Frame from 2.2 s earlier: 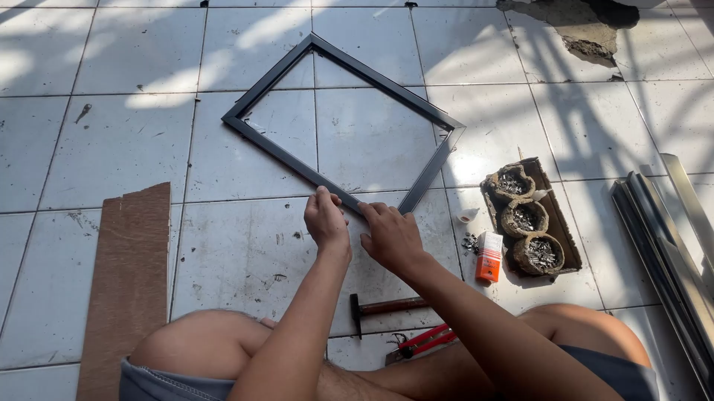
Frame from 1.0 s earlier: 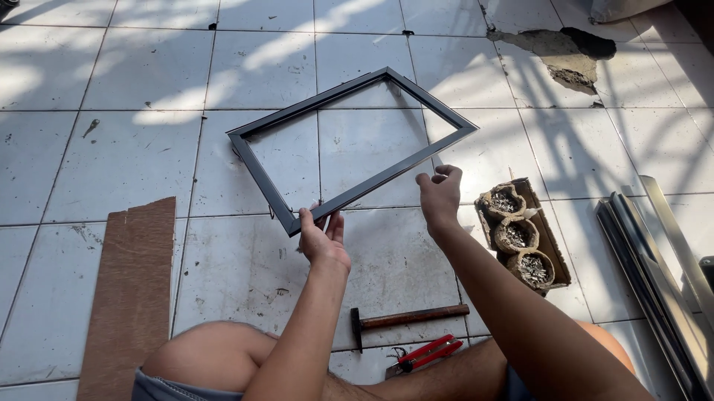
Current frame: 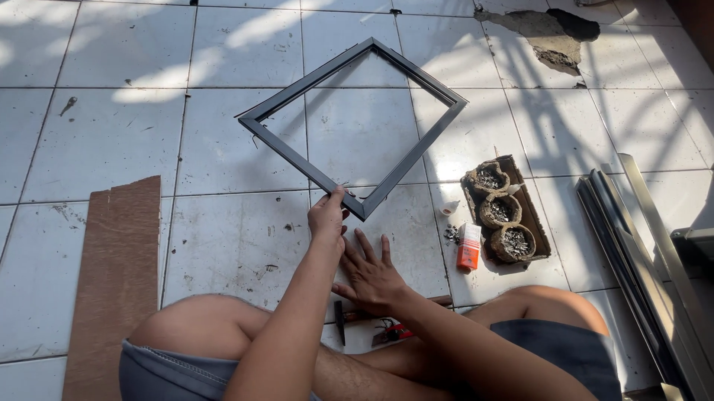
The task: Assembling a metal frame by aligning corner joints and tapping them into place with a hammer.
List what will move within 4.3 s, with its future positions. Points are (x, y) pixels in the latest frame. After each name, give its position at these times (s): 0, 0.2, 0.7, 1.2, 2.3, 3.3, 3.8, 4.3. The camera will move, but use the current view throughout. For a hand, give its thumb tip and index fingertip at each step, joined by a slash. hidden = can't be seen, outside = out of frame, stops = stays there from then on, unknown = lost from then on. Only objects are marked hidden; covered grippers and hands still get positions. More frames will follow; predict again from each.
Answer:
dark grey rectangular frame: (357, 123) (359, 127) (365, 130) (373, 132) stops
left hand: (341, 188)/(345, 192) (349, 198)/(345, 202) (358, 202)/(351, 204) (359, 202)/(355, 209) (382, 228)/(383, 242) (386, 253)/(387, 225) stops
right hand: (330, 283)/(337, 246) (362, 259)/(364, 237) (388, 244)/(385, 252) (410, 201)/(425, 194) (394, 212)/(389, 233) (462, 230)/(460, 227) (430, 224)/(433, 225) (391, 211)/(383, 204)

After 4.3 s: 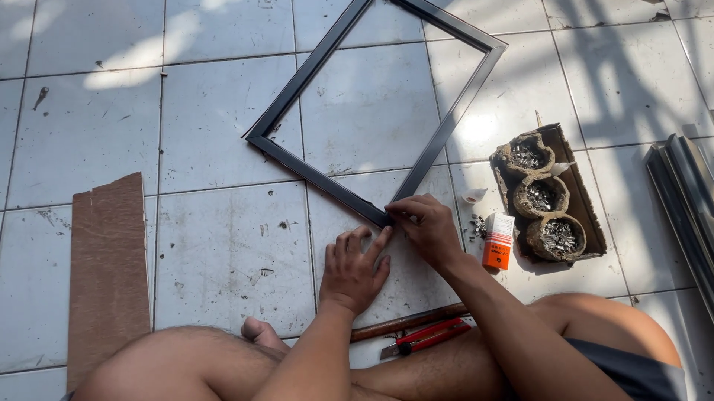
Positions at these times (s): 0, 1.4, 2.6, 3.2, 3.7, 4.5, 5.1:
hammer with wooden handle: (402, 324) (402, 324) (442, 296) (432, 256) (432, 251) (435, 245) (433, 256)
left hand: (387, 258)/(390, 231) (385, 259)/(388, 231) (370, 265)/(389, 239) (385, 266)/(389, 239) stops
right hand: (396, 213)/(386, 206) (391, 219)/(385, 213) (431, 324)/(424, 308) (410, 247)/(403, 216) (409, 241)/(400, 212) (413, 236)/(409, 201) (408, 241)/(399, 215)

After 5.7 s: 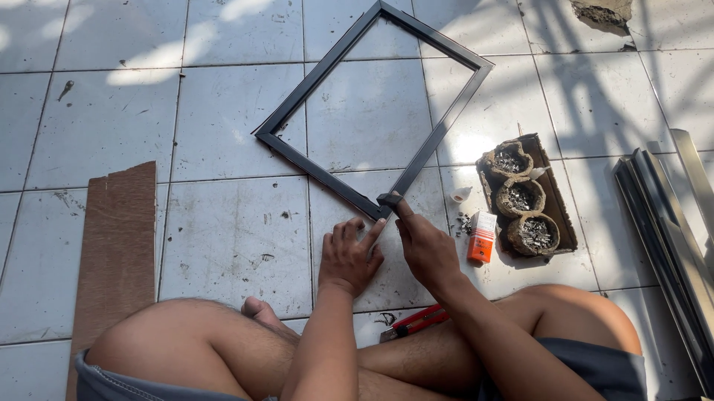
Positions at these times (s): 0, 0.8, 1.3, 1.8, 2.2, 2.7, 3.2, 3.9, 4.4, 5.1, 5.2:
hammer with wooden handle: (422, 236) (422, 241) (422, 236) (419, 237) (421, 242) (445, 273) (435, 280) stops
right hand: (403, 223)/(397, 194) (403, 225)/(395, 198) (400, 222)/(399, 191) (397, 223)/(390, 196) (400, 227)/(396, 203) (426, 281)/(419, 270) (466, 231)/(463, 226) (417, 205)/(418, 202) (383, 203)/(379, 195) (384, 208)/(378, 201) (384, 209)/(380, 202)

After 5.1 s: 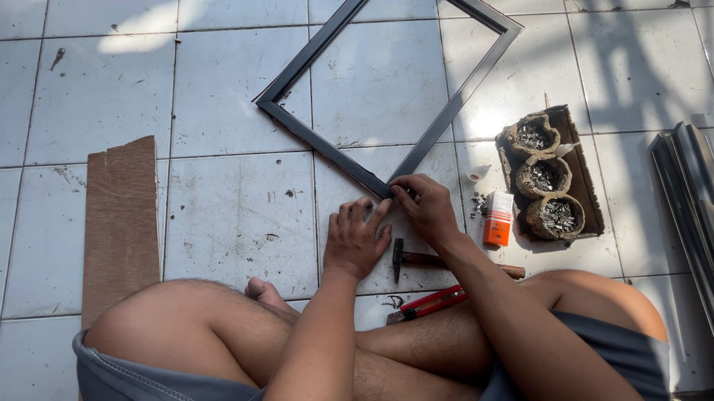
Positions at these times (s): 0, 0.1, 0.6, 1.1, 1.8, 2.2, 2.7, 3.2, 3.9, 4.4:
left hand: (389, 226)/(388, 202) (388, 226)/(387, 203) (389, 228)/(386, 202) (388, 227)/(387, 202) (387, 229)/(386, 205) (388, 226)/(388, 201) (390, 224)/(390, 202) (390, 224)/(390, 202) (389, 226)/(389, 203) (379, 269)/(375, 239)
right hand: (397, 187)/(391, 180) (397, 188)/(392, 180) (397, 192)/(392, 184) (399, 187)/(393, 181) (396, 192)/(391, 182) (399, 188)/(395, 180) (398, 191)/(392, 183) (396, 189)/(391, 183) (414, 183)/(410, 176) (426, 282)/(426, 257)

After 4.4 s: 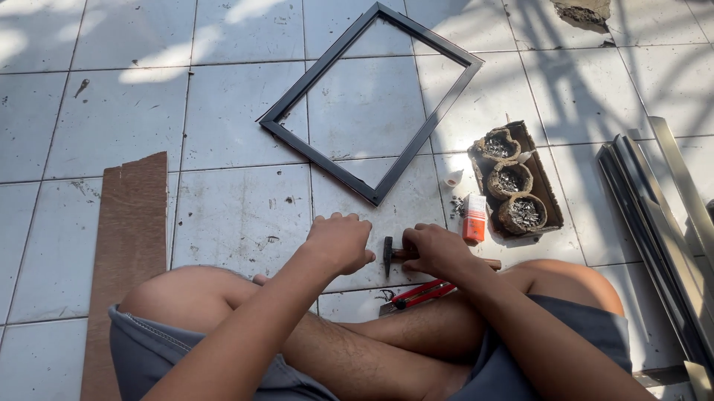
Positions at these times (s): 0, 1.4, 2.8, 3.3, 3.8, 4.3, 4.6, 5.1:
hammer with wooden handle: (433, 258) (415, 224) (414, 227) (415, 220) (413, 225) (413, 226) (411, 223) (420, 248)
left hand: (369, 255)/(364, 232) (365, 237)/(369, 215) (364, 234)/(371, 211) (364, 233)/(370, 210) (364, 232)/(371, 210) (364, 232)/(370, 211) (364, 229)/(368, 210) (362, 215)/(371, 193)
right hand: (409, 266)/(408, 247) (392, 211)/(381, 189) (395, 210)/(387, 189) (395, 204)/(391, 177) (392, 210)/(381, 188) (391, 210)/(381, 190) (388, 208)/(381, 194) (384, 232)/(397, 251)

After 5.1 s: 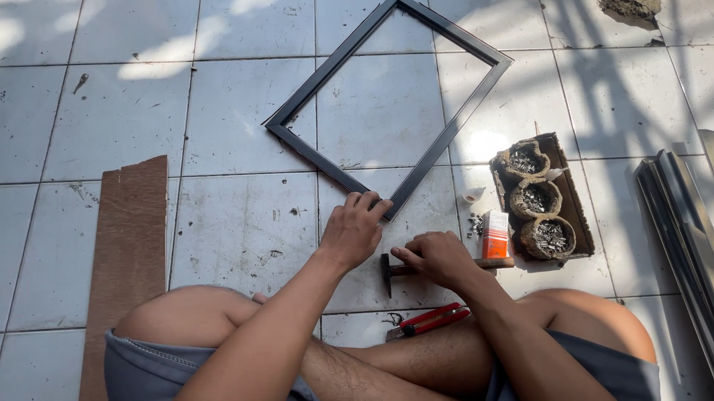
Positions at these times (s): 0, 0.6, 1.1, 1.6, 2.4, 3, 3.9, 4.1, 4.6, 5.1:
dark grey rectangular frame: (390, 102) (386, 107) (412, 110) (409, 110) (324, 119) (411, 103) (391, 101) stops
left hand: (376, 226)/(387, 202) (373, 223)/(376, 192) (364, 225)/(374, 203) (283, 167)/(292, 138) (259, 153)/(299, 165) (368, 192)/(380, 196) (344, 161)/(356, 169) (345, 166)/(354, 172) (342, 156)/(350, 166) (351, 163)/(349, 169)
right hand: (399, 248)/(412, 267) (398, 237)/(395, 252) (435, 187)/(426, 187) (490, 163)/(455, 156) (445, 199)/(422, 181) (492, 164)/(474, 161) (415, 197)/(406, 235) (436, 184)/(436, 180) (383, 234)/(396, 209) (373, 244)/(374, 226)

